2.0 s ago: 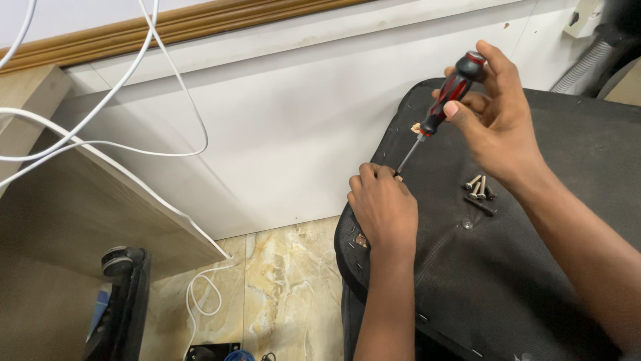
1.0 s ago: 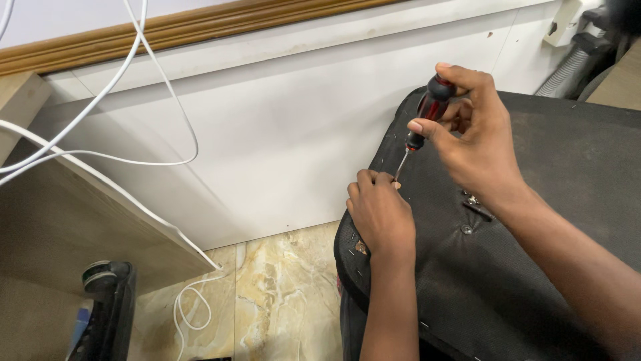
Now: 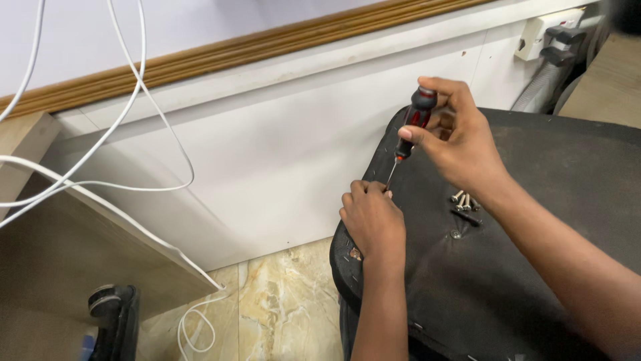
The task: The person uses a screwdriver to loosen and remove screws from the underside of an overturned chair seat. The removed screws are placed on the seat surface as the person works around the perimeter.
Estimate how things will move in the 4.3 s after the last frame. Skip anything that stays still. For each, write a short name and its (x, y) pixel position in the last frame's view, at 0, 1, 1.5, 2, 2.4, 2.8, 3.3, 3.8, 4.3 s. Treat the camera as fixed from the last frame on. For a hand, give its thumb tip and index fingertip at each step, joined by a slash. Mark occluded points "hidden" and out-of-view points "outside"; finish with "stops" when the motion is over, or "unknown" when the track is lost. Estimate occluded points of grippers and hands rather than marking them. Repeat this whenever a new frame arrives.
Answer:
red and black screwdriver: (411, 132) (398, 127) (421, 126) (428, 132) (428, 131) (421, 128) (424, 131) (420, 131) (426, 130)
left hand: (388, 193)/(383, 190) (388, 195)/(382, 192) (388, 198)/(382, 194) (386, 196)/(381, 195) (390, 194)/(383, 193) (386, 195)/(380, 194) (387, 197)/(378, 192) (385, 196)/(373, 184) (375, 194)/(367, 180)
right hand: (405, 135)/(420, 82) (403, 131)/(406, 78) (425, 129)/(445, 68) (436, 131)/(455, 77) (436, 121)/(456, 75) (426, 126)/(445, 73) (427, 126)/(446, 73) (431, 127)/(444, 75) (436, 120)/(458, 74)

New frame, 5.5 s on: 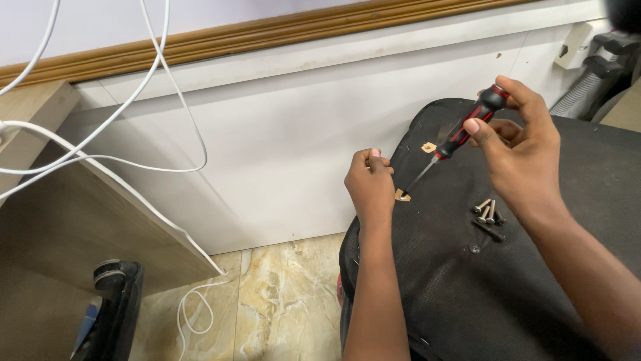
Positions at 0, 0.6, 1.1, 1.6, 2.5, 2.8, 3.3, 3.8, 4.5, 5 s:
red and black screwdriver: (461, 134) (458, 135) (453, 133) (458, 136) (447, 130) (451, 130) (470, 137) (452, 132) (443, 131) (450, 134)
left hand: (375, 151)/(383, 155) (376, 152)/(386, 159) (377, 154)/(386, 159) (382, 155)/(388, 161) (398, 160)/(397, 168) (398, 162)/(398, 168) (399, 166)/(398, 174) (398, 167)/(396, 174) stops
right hand: (475, 125)/(503, 81) (464, 132)/(496, 77) (462, 132)/(494, 82) (456, 134)/(496, 84) (448, 132)/(480, 78) (451, 132)/(483, 81) (464, 136)/(512, 86) (450, 139)/(483, 78) (447, 139)/(469, 87) (452, 143)/(477, 86)

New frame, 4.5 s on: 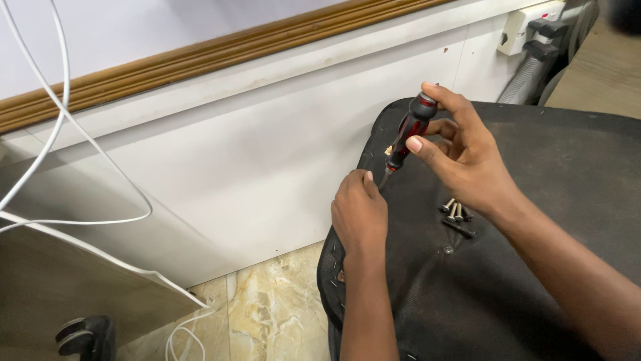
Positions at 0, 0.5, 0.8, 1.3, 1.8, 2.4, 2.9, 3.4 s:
right hand: (413, 146)/(427, 90) (418, 149)/(435, 89) (420, 144)/(433, 84) (414, 145)/(430, 87) (411, 153)/(434, 91) (413, 150)/(437, 85) (420, 140)/(448, 87) (422, 142)/(443, 85)

